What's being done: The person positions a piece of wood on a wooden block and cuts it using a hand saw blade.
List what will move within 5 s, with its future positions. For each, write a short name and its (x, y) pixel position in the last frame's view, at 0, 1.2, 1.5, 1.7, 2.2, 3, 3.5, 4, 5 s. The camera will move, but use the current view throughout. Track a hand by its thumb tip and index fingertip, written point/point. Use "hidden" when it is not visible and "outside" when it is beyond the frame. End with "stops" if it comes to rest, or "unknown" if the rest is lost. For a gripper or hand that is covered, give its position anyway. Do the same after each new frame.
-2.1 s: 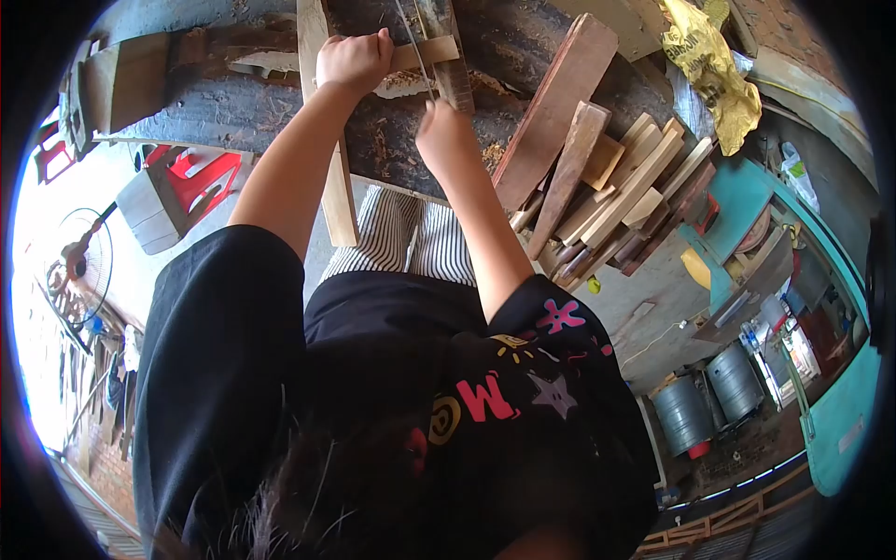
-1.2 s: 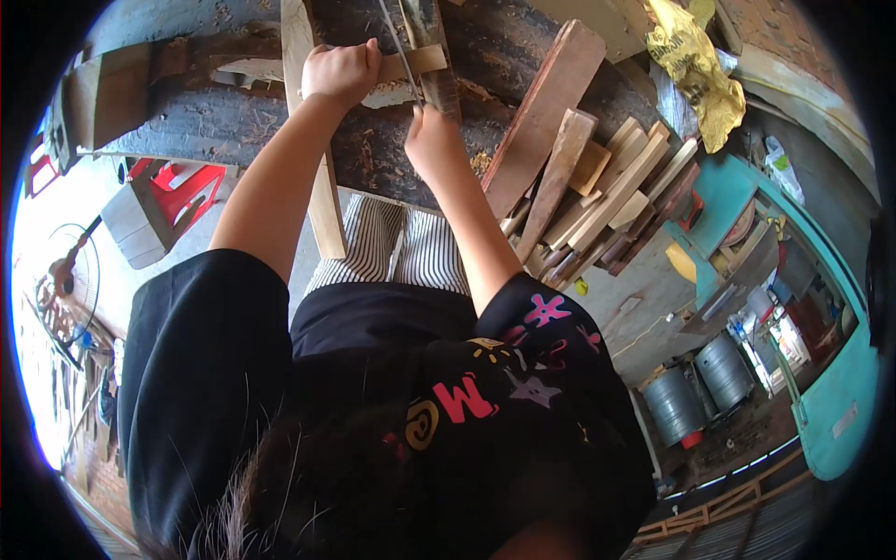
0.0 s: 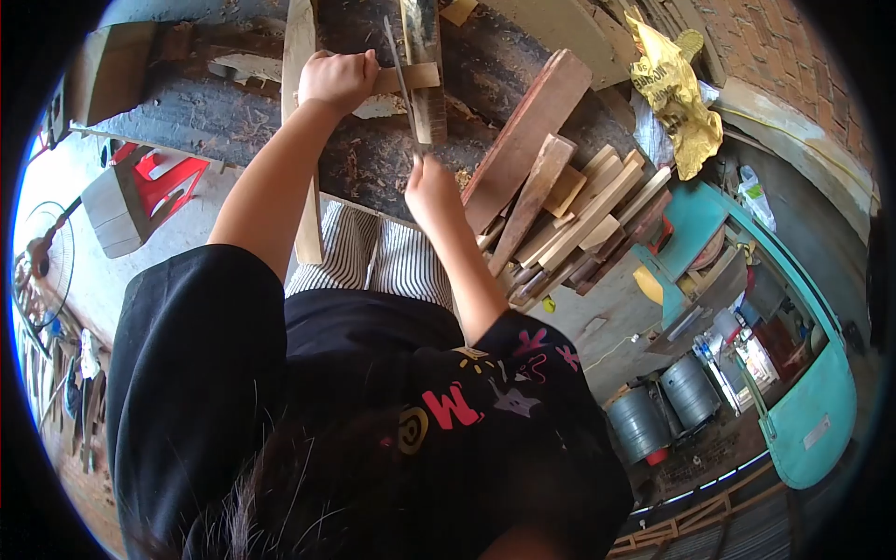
thin metal saw blade: (403, 87) (415, 123) (399, 73) (415, 121) (411, 107) (402, 75) (402, 79) (415, 99) (402, 71)
right hand: (417, 163)/(418, 170) (427, 196)/(428, 198) (406, 122)/(406, 130) (424, 193)/(423, 203) (422, 182)/(420, 190) (407, 139)/(407, 148) (411, 151)/(410, 163) (425, 172)/(426, 178) (422, 142)/(426, 151)

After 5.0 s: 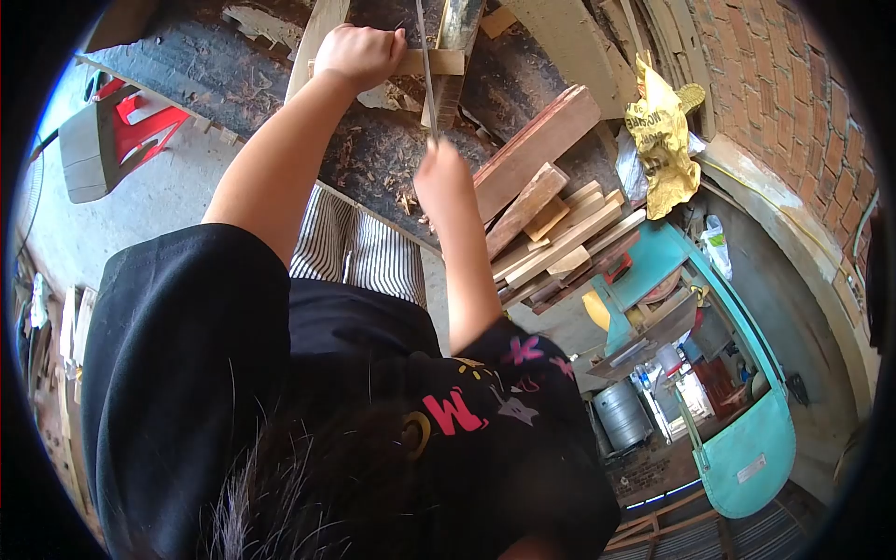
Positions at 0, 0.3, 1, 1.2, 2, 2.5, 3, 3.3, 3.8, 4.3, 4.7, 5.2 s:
short pale wood strip: (410, 62) (411, 61) (410, 83) (405, 90) (407, 78) stops
thin metal saw blade: (427, 70) (488, 56) (468, 58) (458, 82) (460, 76) (422, 95) (421, 108) (422, 111) (423, 115) (422, 116) (424, 98) (421, 108)
weathered wooden block: (452, 52) (452, 52) (445, 70) (439, 87) (446, 74) (444, 88) stops
left hand: (406, 33)/(376, 56) (405, 33)/(375, 56) (406, 48)/(378, 67) (406, 55)/(379, 71) (402, 47)/(371, 66) (401, 52)/(371, 73) stops
right hand: (429, 147)/(430, 157) (442, 107)/(452, 122) (416, 133)/(445, 134) (404, 150)/(436, 157) (408, 145)/(438, 152) (418, 170)/(420, 185) (417, 190)/(419, 191) (422, 190)/(422, 193) (422, 189)/(423, 192) (425, 196)/(425, 199) (425, 167)/(424, 171) (417, 179)/(416, 182)

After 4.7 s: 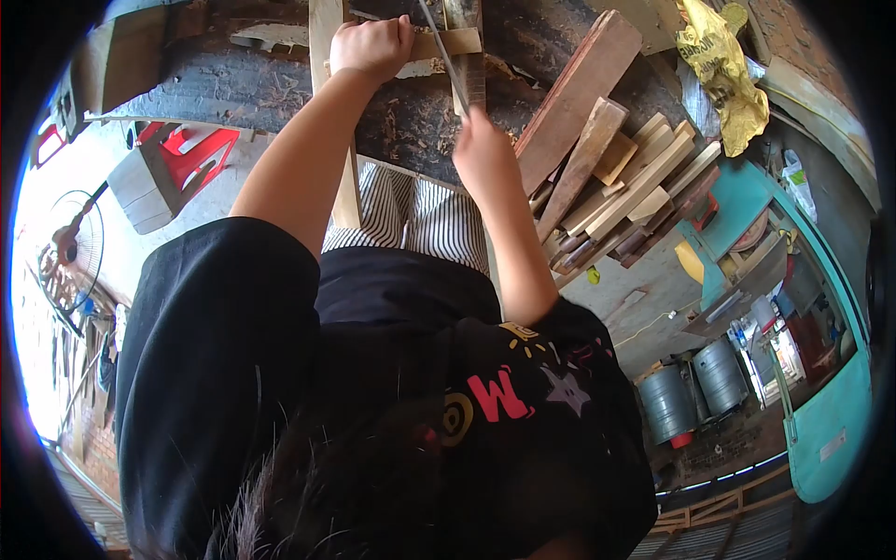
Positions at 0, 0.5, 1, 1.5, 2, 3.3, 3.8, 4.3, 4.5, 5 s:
thin metal saw blade: (445, 55) (447, 65) (448, 69) (446, 61) (450, 69) (439, 45) (437, 39) (439, 41) (454, 85) (454, 92)
right hand: (467, 122)/(468, 126) (463, 136)/(464, 139) (465, 138)/(466, 144) (462, 121)/(463, 126) (466, 140)/(468, 145) (448, 96)/(451, 94) (448, 97)/(450, 101) (446, 95)/(449, 94) (462, 156)/(465, 154) (456, 164)/(459, 162)

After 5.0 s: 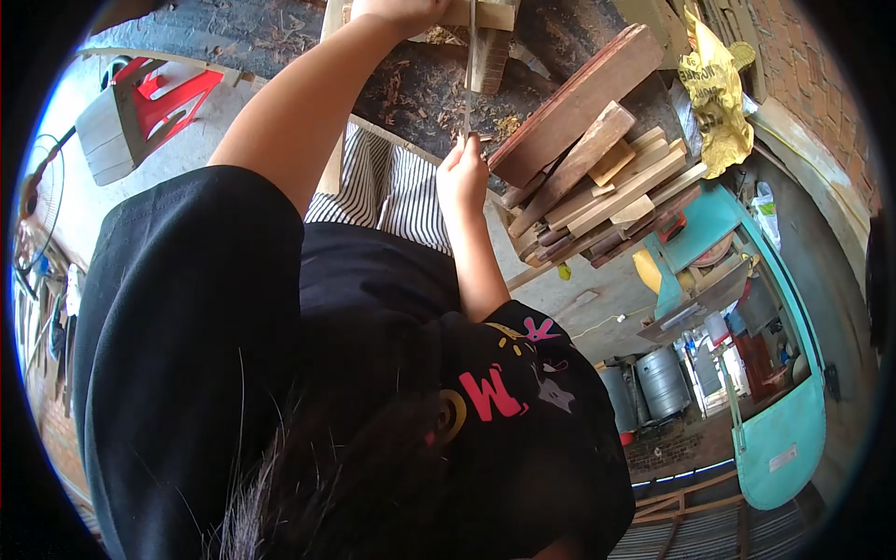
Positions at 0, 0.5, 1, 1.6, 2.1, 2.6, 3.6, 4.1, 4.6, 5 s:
thin metal saw blade: (469, 66) (469, 62) (468, 62) (472, 18) (472, 17) (472, 2) (472, 11) (472, 13) (474, 21) (474, 20)
right hand: (457, 139)/(459, 137) (460, 137)/(460, 135) (460, 132)/(460, 130) (465, 81)/(467, 82) (465, 70)/(463, 75) (462, 74)/(462, 75) stops

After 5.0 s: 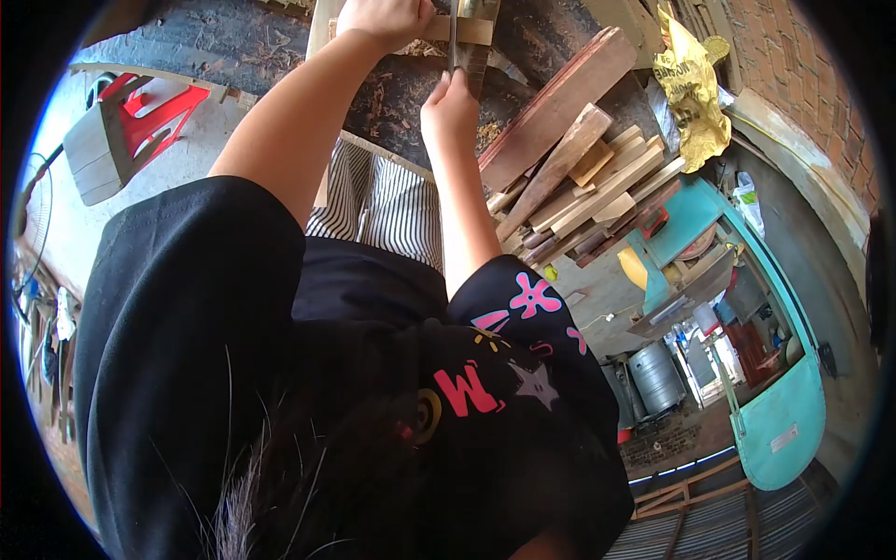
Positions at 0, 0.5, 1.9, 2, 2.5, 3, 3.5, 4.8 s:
short pale wood strip: (438, 28) (438, 28) (437, 56) (408, 72) (347, 98) (416, 59) (431, 46) (438, 39)
thin metal saw blade: (454, 31) (451, 38) (542, 83) (544, 39) (493, 18) (479, 121) (480, 140) (484, 111)
left hand: outside/(400, 21) outside/(398, 21) (429, 63)/(400, 61) (414, 101)/(378, 78) (330, 126)/(322, 105) (390, 79)/(393, 48) (416, 64)/(407, 38) (416, 56)/(421, 33)
right hand: (441, 88)/(445, 87) (441, 94)/(445, 93) (488, 143)/(496, 159) (469, 96)/(501, 111) (454, 89)/(480, 90) (452, 192)/(457, 199) (451, 212)/(453, 213) (468, 173)/(468, 178)

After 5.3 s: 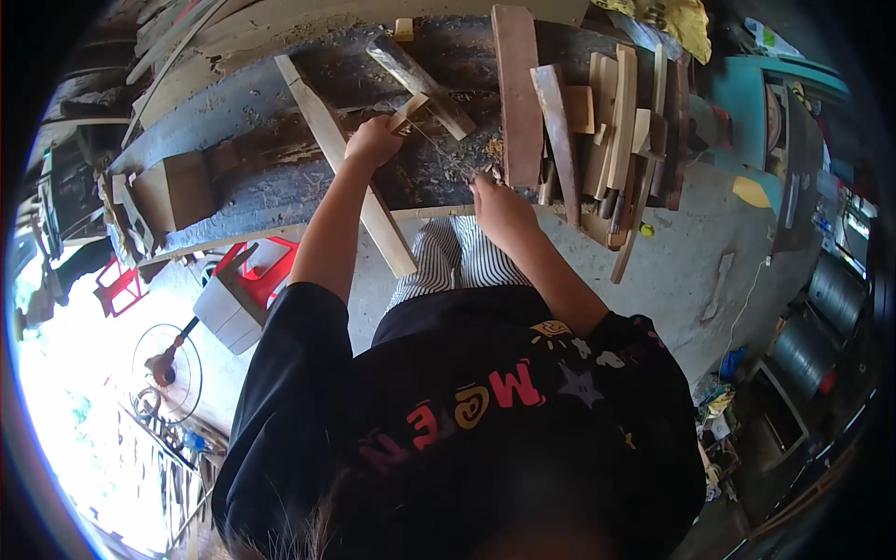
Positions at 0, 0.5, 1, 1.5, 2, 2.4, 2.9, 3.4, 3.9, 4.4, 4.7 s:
thin metal saw blade: (441, 148) (429, 137) (438, 145) (429, 142) (415, 130) (401, 116) (401, 114) (394, 111) (392, 110) (397, 114) (424, 134)
right hand: (475, 191)/(484, 192) (470, 187)/(472, 172) (475, 199)/(484, 197) (472, 185)/(478, 185) (460, 171)/(466, 169) (448, 161)/(454, 157) (444, 162)/(449, 158) (441, 156)/(446, 153) (437, 155)/(443, 152) (443, 155)/(449, 153) (473, 182)/(479, 180)

